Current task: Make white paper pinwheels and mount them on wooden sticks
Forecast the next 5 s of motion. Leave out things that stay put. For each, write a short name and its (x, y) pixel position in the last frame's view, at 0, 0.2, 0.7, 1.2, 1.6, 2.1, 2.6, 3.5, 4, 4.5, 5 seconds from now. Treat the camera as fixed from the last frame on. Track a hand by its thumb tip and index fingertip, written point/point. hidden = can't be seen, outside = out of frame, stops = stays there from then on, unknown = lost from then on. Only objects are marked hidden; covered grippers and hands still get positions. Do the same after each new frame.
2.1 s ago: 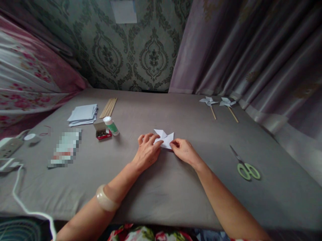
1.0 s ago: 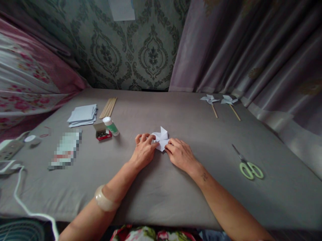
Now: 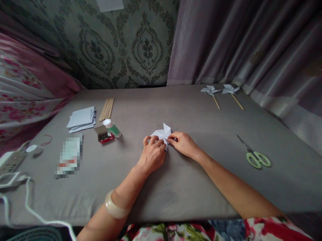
left hand: (163, 149)/(167, 149) (163, 149)/(167, 149) (163, 148)/(167, 146) (163, 147)/(169, 141) (163, 147)/(168, 141) (163, 148)/(168, 142) (163, 147)/(167, 143) (163, 148)/(167, 146) (152, 138)/(157, 137) (146, 138)/(152, 134) (146, 138)/(152, 135)
right hand: (168, 139)/(167, 141) (167, 138)/(165, 140) (167, 138)/(168, 138) (168, 138)/(169, 137) (168, 138)/(169, 137) (168, 137)/(169, 137) (168, 138)/(165, 138) (168, 139)/(164, 138) (166, 138)/(166, 140) (171, 135)/(165, 134) (169, 138)/(165, 138)

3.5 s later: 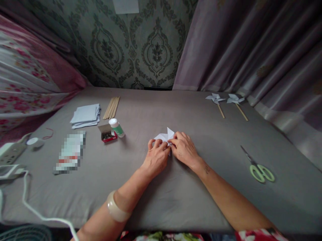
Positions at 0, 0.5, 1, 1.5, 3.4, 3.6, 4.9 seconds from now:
left hand: (166, 152)/(170, 151) (156, 141)/(161, 141) (150, 140)/(156, 137) (149, 141)/(156, 138) (97, 133)/(102, 127) (101, 132)/(103, 129) (105, 136)/(107, 137)
right hand: (172, 144)/(168, 142) (170, 142)/(169, 144) (175, 139)/(168, 138) (173, 143)/(168, 142) (183, 152)/(180, 151) stops

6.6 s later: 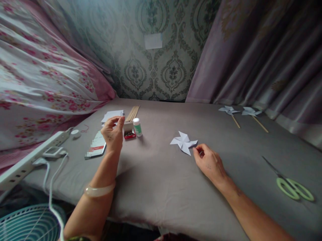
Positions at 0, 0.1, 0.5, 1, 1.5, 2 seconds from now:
small metal thumbtack: (123, 115) (131, 117) (172, 135) (188, 145) (188, 147) hidden
left hand: (124, 117)/(123, 119) (132, 118)/(133, 120) (173, 131)/(171, 136) (191, 141)/(188, 146) (193, 146)/(189, 151) (180, 136)/(179, 135)
right hand: (195, 149)/(196, 152) (194, 148)/(195, 152) (191, 149)/(192, 152) (192, 151)/(191, 146) (190, 151)/(189, 152) (199, 144)/(199, 142)

